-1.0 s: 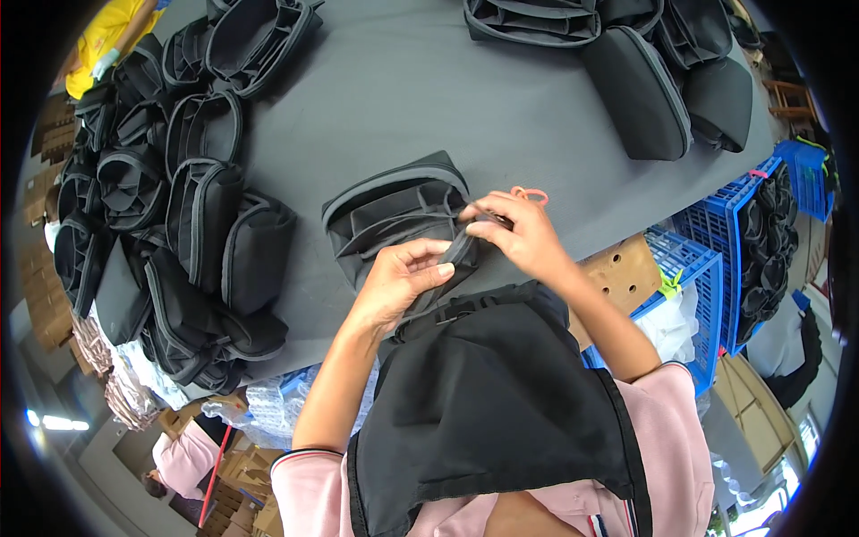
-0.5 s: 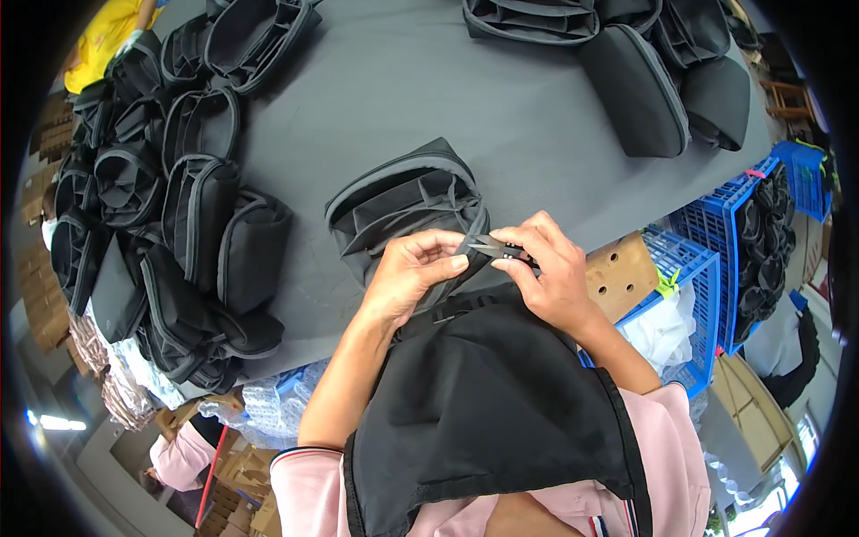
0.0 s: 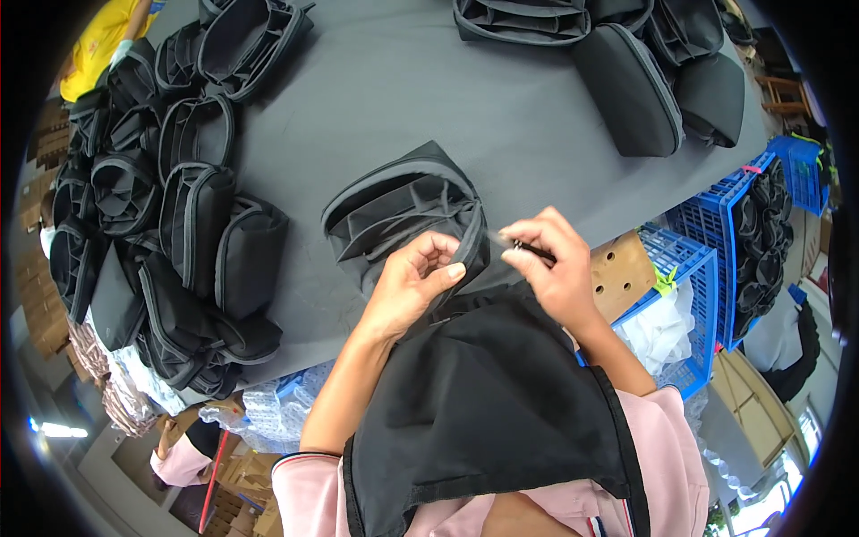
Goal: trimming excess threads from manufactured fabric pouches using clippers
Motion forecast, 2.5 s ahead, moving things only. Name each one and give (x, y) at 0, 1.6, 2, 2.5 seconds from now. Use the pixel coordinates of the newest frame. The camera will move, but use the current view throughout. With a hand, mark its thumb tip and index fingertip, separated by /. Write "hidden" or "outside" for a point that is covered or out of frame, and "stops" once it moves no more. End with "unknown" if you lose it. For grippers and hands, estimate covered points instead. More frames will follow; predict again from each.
black fabric pouch with gray zipper: (404, 222) (403, 241) (427, 231) (398, 239)
black thread clippers with red cord: (523, 247) (484, 236) (490, 233) (474, 173)
left hand: (466, 264)/(465, 254) (435, 237)/(457, 261) (417, 181)/(436, 170) (468, 221)/(445, 219)
right hand: (504, 250)/(505, 231) (479, 244)/(477, 223) (460, 257)/(481, 203) (454, 193)/(456, 181)

